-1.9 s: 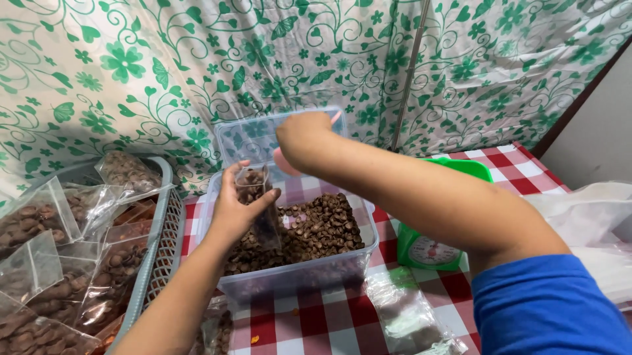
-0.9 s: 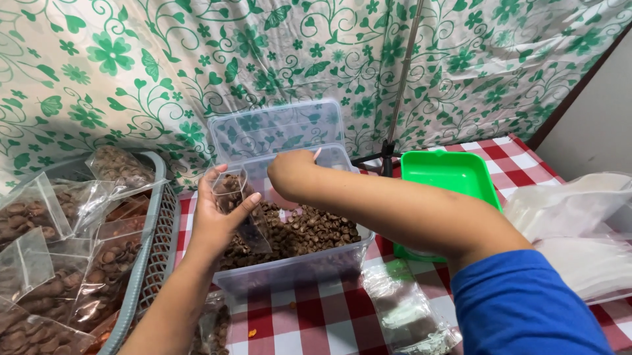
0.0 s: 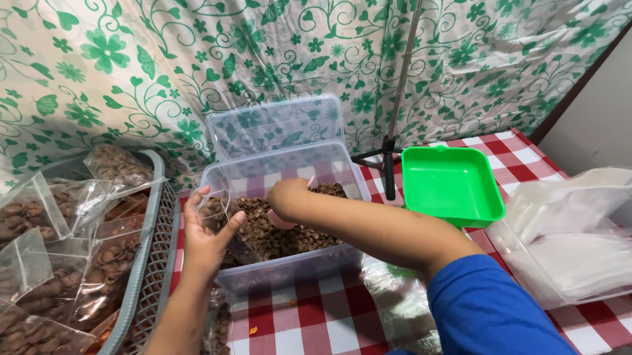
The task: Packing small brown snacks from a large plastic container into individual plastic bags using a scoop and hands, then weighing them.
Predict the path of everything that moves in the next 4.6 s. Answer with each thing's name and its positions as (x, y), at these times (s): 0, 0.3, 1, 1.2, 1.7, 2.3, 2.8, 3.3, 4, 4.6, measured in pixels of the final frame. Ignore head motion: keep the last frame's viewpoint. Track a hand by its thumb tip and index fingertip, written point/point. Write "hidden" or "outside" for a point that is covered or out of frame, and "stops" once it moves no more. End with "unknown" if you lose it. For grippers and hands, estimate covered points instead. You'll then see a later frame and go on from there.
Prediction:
right hand: (280, 211)/(285, 206) (280, 210)/(284, 206) (283, 212)/(286, 208) (282, 212)/(286, 208) (283, 212)/(286, 209) (283, 211)/(286, 209) (281, 210)/(285, 209) (286, 210)/(286, 209) (288, 210)/(287, 210) (292, 213)/(290, 210)

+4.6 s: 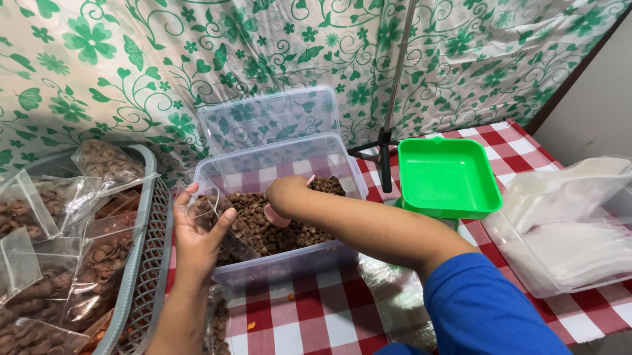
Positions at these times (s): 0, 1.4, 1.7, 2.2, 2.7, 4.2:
clear zip bag of brown snacks: (220, 224) (223, 215) (243, 199) (256, 187) (208, 180) (343, 282)
pink plastic scoop: (281, 211) (268, 174) (290, 122) (271, 116) (287, 170) (324, 227)
left hand: (234, 213)/(195, 186) (236, 202)/(194, 176) (259, 188)/(225, 158) (282, 177)/(240, 148) (230, 170)/(175, 138) (365, 325)/(342, 268)
right hand: (287, 206)/(285, 204) (291, 168)/(292, 171) (313, 113)/(313, 122) (253, 128)/(260, 126) (301, 177)/(314, 172) (359, 323)/(363, 308)

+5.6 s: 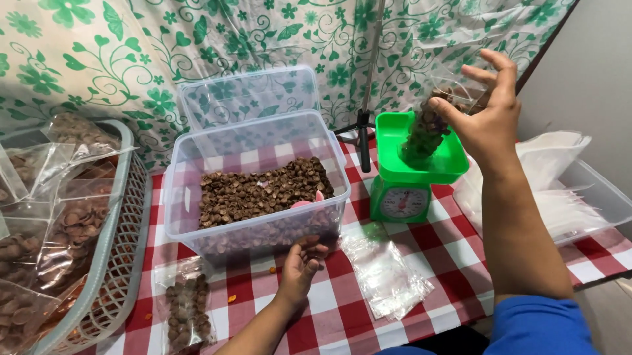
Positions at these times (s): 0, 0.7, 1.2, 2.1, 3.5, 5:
left hand: (314, 262)/(316, 239) (316, 254)/(316, 242) (323, 256)/(316, 262) (331, 266)/(326, 247) (320, 251)/(330, 249) (329, 266)/(336, 244)
right hand: (431, 101)/(480, 56) (491, 148)/(543, 131) (475, 167)/(479, 157) (443, 172)/(449, 168) stops

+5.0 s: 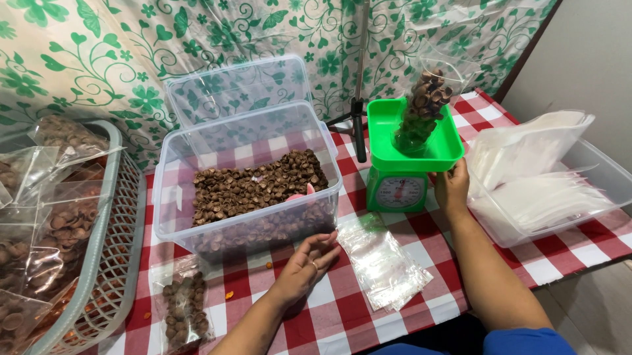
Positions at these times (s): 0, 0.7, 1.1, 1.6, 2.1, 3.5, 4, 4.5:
left hand: (322, 262)/(328, 240) (316, 257)/(314, 226) (304, 250)/(310, 228) (309, 252)/(315, 231) (311, 257)/(321, 234) (307, 274)/(326, 253) (320, 273)/(329, 259) (321, 273)/(331, 260)
right hand: (438, 159)/(443, 156) (437, 158)/(443, 159) (438, 159)/(442, 160) (438, 158)/(442, 159) (447, 154)/(450, 151) (435, 92)/(467, 56) (415, 94)/(450, 58) (409, 91)/(444, 59)

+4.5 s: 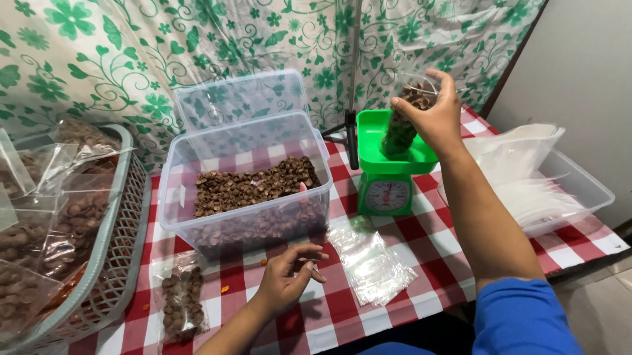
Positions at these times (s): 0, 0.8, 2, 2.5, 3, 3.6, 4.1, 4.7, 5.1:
clear zip bag of brown snacks: (407, 115) (318, 262) (314, 257) (311, 258) stops
left hand: (312, 263)/(321, 252) (321, 267)/(313, 229) (306, 257)/(306, 250) (302, 255)/(304, 252) stops
right hand: (393, 102)/(424, 74) (320, 270)/(312, 241) (313, 253)/(307, 243) (310, 249)/(307, 245) (311, 249)/(313, 247) (308, 251)/(313, 248) stops

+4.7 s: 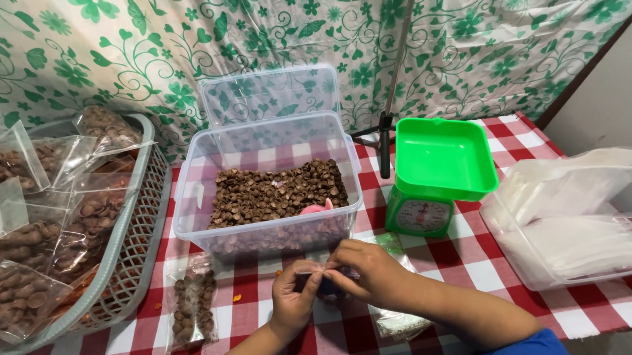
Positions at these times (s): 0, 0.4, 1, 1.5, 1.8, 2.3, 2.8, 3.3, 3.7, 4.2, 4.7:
clear zip bag of brown snacks: (329, 284) (329, 282) (330, 284) (328, 285) (326, 285) (327, 288) (326, 289) (320, 293) (313, 314) (22, 183) (150, 314)
left hand: (319, 275)/(321, 274) (319, 274)/(321, 274) (319, 276)/(321, 275) (318, 278)/(320, 280) (317, 278)/(316, 276) (322, 281)/(323, 280) (307, 283)/(321, 276) (334, 319)/(328, 275) (314, 343)/(316, 297) outside outside
right hand: (326, 274)/(331, 270) (326, 274)/(331, 271) (327, 276)/(332, 273) (328, 279)/(340, 274) (331, 277)/(339, 272) (329, 284)/(340, 278) (336, 281)/(347, 276) (336, 290)/(343, 282) (321, 308)/(335, 303) (44, 137)/(71, 136) (153, 271)/(157, 276)

